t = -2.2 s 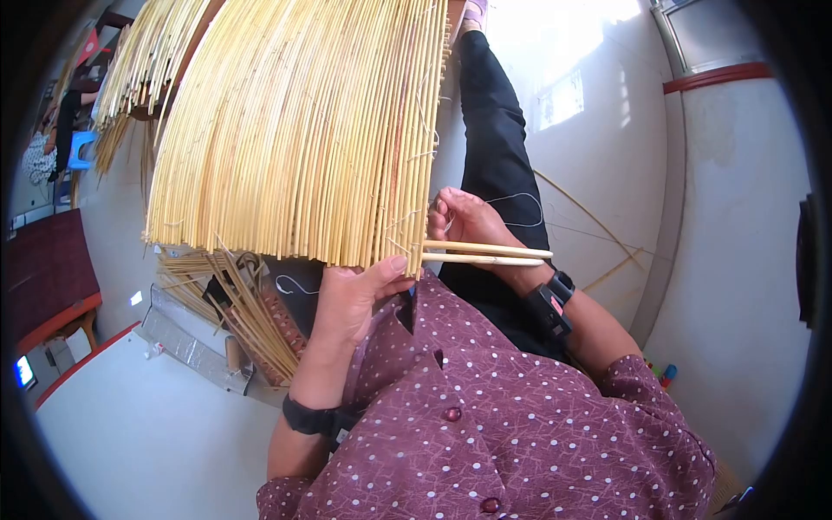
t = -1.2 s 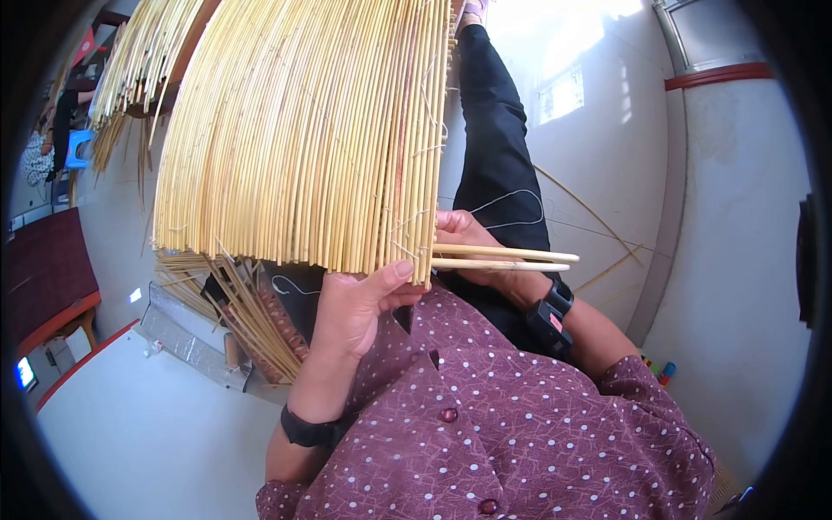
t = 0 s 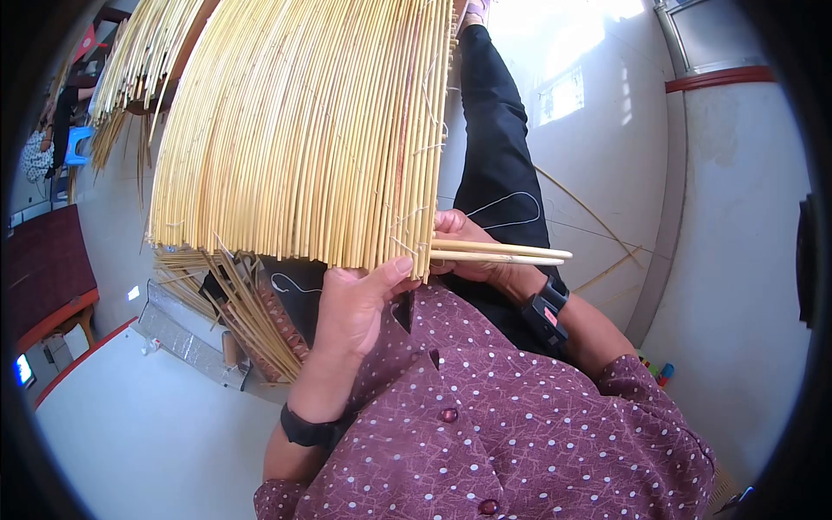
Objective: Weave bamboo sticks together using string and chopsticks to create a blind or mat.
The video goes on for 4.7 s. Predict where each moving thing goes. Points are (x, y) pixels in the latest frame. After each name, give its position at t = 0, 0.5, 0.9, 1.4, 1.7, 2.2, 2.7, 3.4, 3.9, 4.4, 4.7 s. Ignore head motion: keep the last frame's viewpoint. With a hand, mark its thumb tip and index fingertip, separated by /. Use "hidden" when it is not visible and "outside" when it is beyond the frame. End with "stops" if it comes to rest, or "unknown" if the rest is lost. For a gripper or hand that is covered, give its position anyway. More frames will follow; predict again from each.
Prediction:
bamboo stick mat: (312, 130) (312, 129) (314, 129) (313, 130) (314, 129) (308, 125) (301, 125) stops
white string: (520, 194) (519, 193) (518, 192) (517, 194) (516, 196) (513, 196) (514, 198) (483, 190) (496, 120) stops
right hand: (424, 236)/(405, 238) (423, 234)/(405, 238) (424, 235)/(406, 239) (420, 236)/(394, 233) (411, 227)/(388, 223) (554, 201)/(548, 194) (403, 245)/(400, 235) unknown

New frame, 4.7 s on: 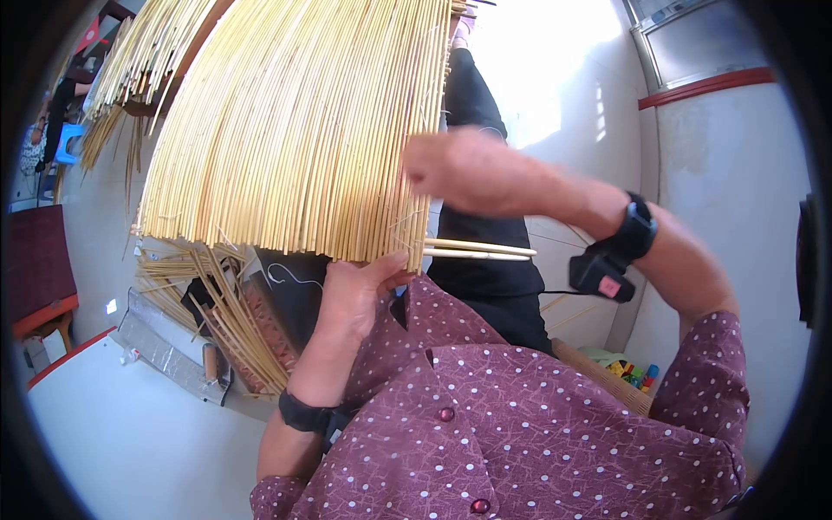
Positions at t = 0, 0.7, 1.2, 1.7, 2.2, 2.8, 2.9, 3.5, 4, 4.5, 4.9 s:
bamboo stick mat: (307, 126) (306, 122) (311, 124) (311, 122) (310, 128) (312, 133) (313, 132) (310, 144) stops
white string: (486, 129) (477, 188) (462, 199) (483, 183) (497, 168) (480, 140) (464, 151) (448, 169) stops
left hand: (402, 254)/(397, 236) (401, 256)/(397, 236) (403, 256)/(400, 240) (407, 253)/(405, 234) (406, 255)/(402, 233) (413, 254)/(404, 231) (411, 254)/(402, 229) (411, 258)/(391, 221) (357, 250)/(383, 244) (365, 250)/(374, 235) (364, 252)/(372, 235)
right hand: (424, 185)/(425, 176) (624, 92)/(627, 99) (476, 199)/(488, 222) (520, 121)/(530, 146) (430, 204)/(414, 224) (452, 213)/(439, 196) (420, 252)/(397, 237) (406, 256)/(367, 239) (403, 254)/(370, 238) (408, 252)/(374, 238) (412, 252)/(377, 236)

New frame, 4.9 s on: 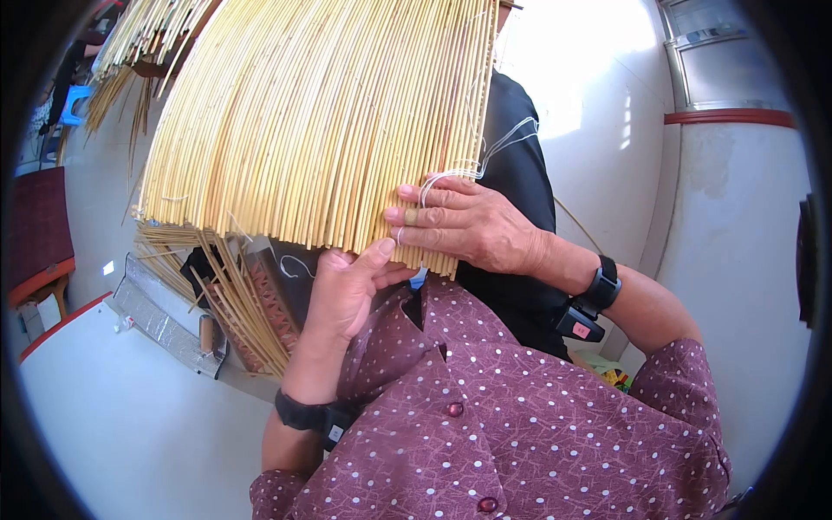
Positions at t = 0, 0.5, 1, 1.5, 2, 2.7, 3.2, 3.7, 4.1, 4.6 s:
white string: (481, 166) (483, 165) (478, 162) (478, 160) (521, 132) (505, 140) stops
left hand: (387, 243)/(395, 224) (398, 248)/(394, 216) (396, 245)/(390, 215) (398, 247)/(392, 222) (400, 246)/(397, 230) (402, 247)/(399, 230) (409, 245)/(405, 230) (402, 244)/(405, 233) (400, 243)/(402, 230) (395, 243)/(397, 228)
right hand: (438, 249)/(403, 228) (442, 250)/(408, 229) (418, 238)/(382, 222) (420, 237)/(373, 220) (477, 190)/(454, 156) (450, 240)/(454, 231) (437, 248)/(445, 239) (424, 244)/(434, 237) (413, 248)/(421, 240) (397, 264)/(420, 245)

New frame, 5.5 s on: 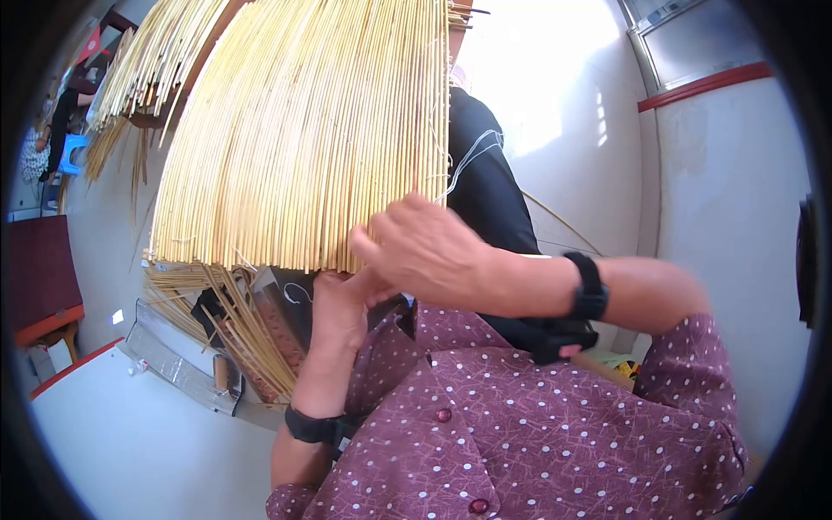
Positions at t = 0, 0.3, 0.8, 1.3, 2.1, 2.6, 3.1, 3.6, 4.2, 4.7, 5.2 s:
bamboo stick mat: (315, 135) (353, 126) (389, 99) (387, 99) (371, 107) (375, 105) (369, 113) stops
white string: (468, 157) (460, 196) (471, 184) (456, 192) (396, 245) (441, 210) (411, 237) (573, 247) (563, 230) (558, 229) (549, 229)
left hand: (379, 258)/(381, 249) (413, 245)/(415, 235) (434, 225)/(432, 217) (429, 228)/(429, 213) (411, 227)/(412, 214) (418, 228)/(421, 216) (422, 231)/(424, 219) (426, 231)/(426, 219) (432, 230)/(431, 218) (445, 229)/(440, 214) (443, 235)/(439, 216)
right hand: (384, 264)/(372, 239) (477, 312)/(471, 299) (459, 216)/(449, 203) (487, 200)/(481, 200) (663, 281)/(662, 283) (455, 206)/(457, 205) (585, 207)/(585, 206) (610, 263)/(611, 259) (475, 196)/(451, 188) (467, 188)/(455, 173) (466, 204)/(455, 202)

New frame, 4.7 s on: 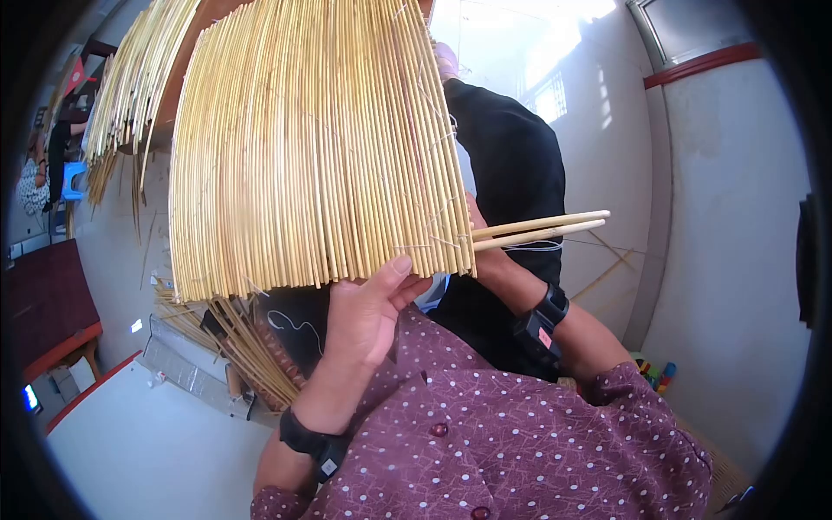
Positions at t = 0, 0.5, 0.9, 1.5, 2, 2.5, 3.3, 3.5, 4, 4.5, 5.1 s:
bamboo stick mat: (316, 143) (316, 145) (320, 148) (328, 152) (329, 150) (341, 144) stops
left hand: (402, 260)/(402, 240) (402, 266)/(403, 241) (381, 259)/(403, 258) (402, 263)/(416, 257) (405, 268)/(416, 265) (410, 265)/(422, 262) stops
right hand: (430, 208)/(418, 191) (432, 224)/(423, 221) (451, 205)/(441, 198) (463, 213)/(455, 200) (457, 221)/(454, 197) (437, 251)/(437, 226) unknown

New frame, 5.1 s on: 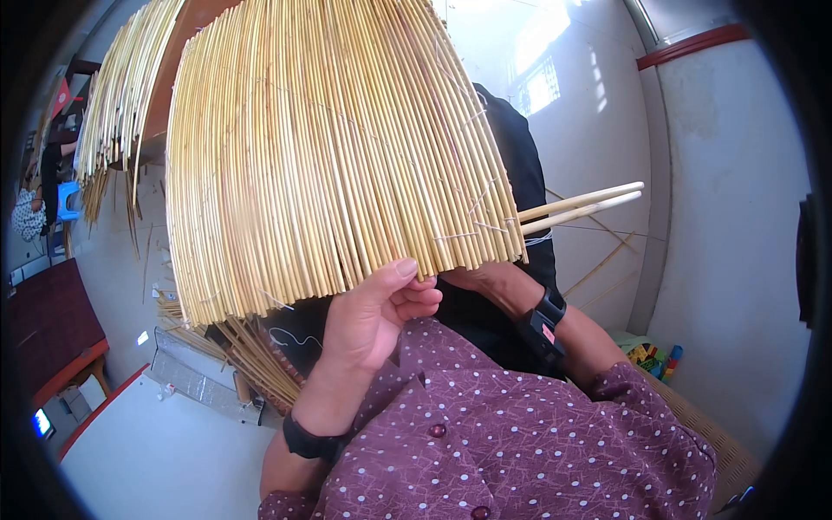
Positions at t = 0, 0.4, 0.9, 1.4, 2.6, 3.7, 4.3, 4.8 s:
bamboo stick mat: (330, 148) (328, 148) (324, 150) (327, 151) (301, 163) (301, 163) stops
white string: (538, 239) (538, 238) (539, 241) (539, 241) (455, 300) (409, 224) (418, 181) (414, 219)
left hand: (398, 265)/(417, 266) (397, 268)/(415, 268) (390, 270)/(411, 271) (395, 271)/(413, 273) (405, 272)/(417, 269) (402, 275)/(412, 282) stops
right hand: (410, 256)/(400, 241) (451, 276)/(434, 255) (443, 274)/(423, 248) (431, 269)/(409, 247) (403, 259)/(406, 247) outside (405, 85)/(385, 78) (405, 146)/(396, 131)

